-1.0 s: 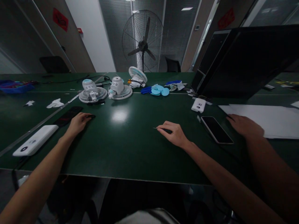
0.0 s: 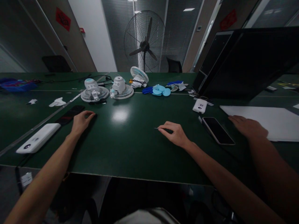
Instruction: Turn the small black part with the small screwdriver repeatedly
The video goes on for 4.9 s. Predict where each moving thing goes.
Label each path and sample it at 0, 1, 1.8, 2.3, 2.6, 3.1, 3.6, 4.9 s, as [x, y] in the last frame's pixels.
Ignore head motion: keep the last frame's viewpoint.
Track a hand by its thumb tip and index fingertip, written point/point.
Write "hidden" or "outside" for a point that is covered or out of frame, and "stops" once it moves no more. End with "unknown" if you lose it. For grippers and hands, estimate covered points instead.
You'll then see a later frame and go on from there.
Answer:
small black part: [94, 115] [100, 117] [148, 134] [149, 134] [143, 136] [96, 114] stops
left hand: [95, 115]/[93, 114] [102, 118]/[100, 117] [150, 137]/[152, 135] [150, 137]/[151, 134] [143, 138]/[147, 136] [97, 116]/[97, 113] [91, 119]/[90, 118] [95, 115]/[94, 115]
right hand: [161, 130]/[158, 129] [161, 131]/[157, 130] [159, 134]/[157, 133] [156, 134]/[153, 132] [160, 132]/[157, 130] stops

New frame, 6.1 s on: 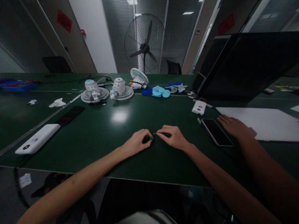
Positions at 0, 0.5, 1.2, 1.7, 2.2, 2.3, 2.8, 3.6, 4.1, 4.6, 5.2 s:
small black part: [149, 138] [146, 137] [147, 137] [112, 122] [97, 116] [97, 116] [97, 116] [97, 116] [98, 116] [108, 116] [145, 137]
left hand: [151, 142]/[153, 140] [149, 140]/[150, 137] [149, 140]/[150, 137] [111, 123]/[113, 122] [97, 120]/[94, 115] [95, 121]/[92, 118] [90, 117]/[88, 115] [96, 117]/[97, 115] [97, 117]/[97, 114] [108, 119]/[109, 117] [147, 140]/[151, 138]

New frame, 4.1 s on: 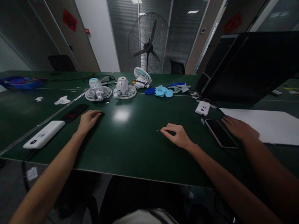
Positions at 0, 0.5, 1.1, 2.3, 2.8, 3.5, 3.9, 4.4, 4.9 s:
small black part: [102, 114] [111, 115] [148, 136] [149, 137] [126, 122] [90, 114] stops
left hand: [101, 115]/[101, 113] [111, 117]/[112, 115] [150, 139]/[153, 137] [148, 140]/[152, 137] [124, 124]/[127, 122] [90, 118]/[88, 114] [87, 118]/[87, 117] [84, 114]/[84, 113] [83, 115]/[84, 112]

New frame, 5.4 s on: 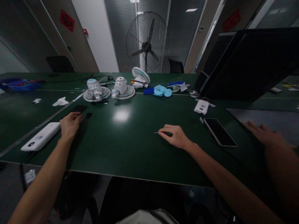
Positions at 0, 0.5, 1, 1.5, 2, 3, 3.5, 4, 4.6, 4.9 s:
small black part: [89, 115] [89, 115] [90, 114] [90, 116] [96, 117] [107, 119] [148, 135] stops
left hand: [83, 116]/[81, 114] [86, 114]/[83, 113] [90, 114]/[88, 114] [89, 115]/[87, 115] unknown

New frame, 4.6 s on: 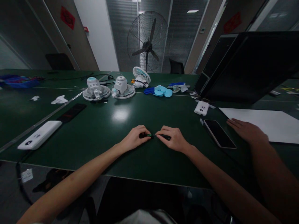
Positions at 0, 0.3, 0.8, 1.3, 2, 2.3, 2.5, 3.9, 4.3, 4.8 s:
small black part: [148, 136] [149, 135] [126, 126] [85, 115] stops
left hand: [150, 138]/[151, 137] [150, 139]/[151, 136] [125, 128]/[127, 126] [85, 118]/[83, 116] [83, 115]/[81, 114] stops

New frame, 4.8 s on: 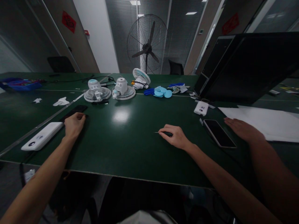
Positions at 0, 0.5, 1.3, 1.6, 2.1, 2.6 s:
small black part: [86, 116] [116, 123] [148, 135] [149, 135] [135, 133] [88, 115]
left hand: [86, 117]/[84, 116] [115, 125]/[115, 121] [150, 138]/[151, 136] [150, 139]/[151, 136] [132, 134]/[137, 133] [87, 119]/[86, 114]

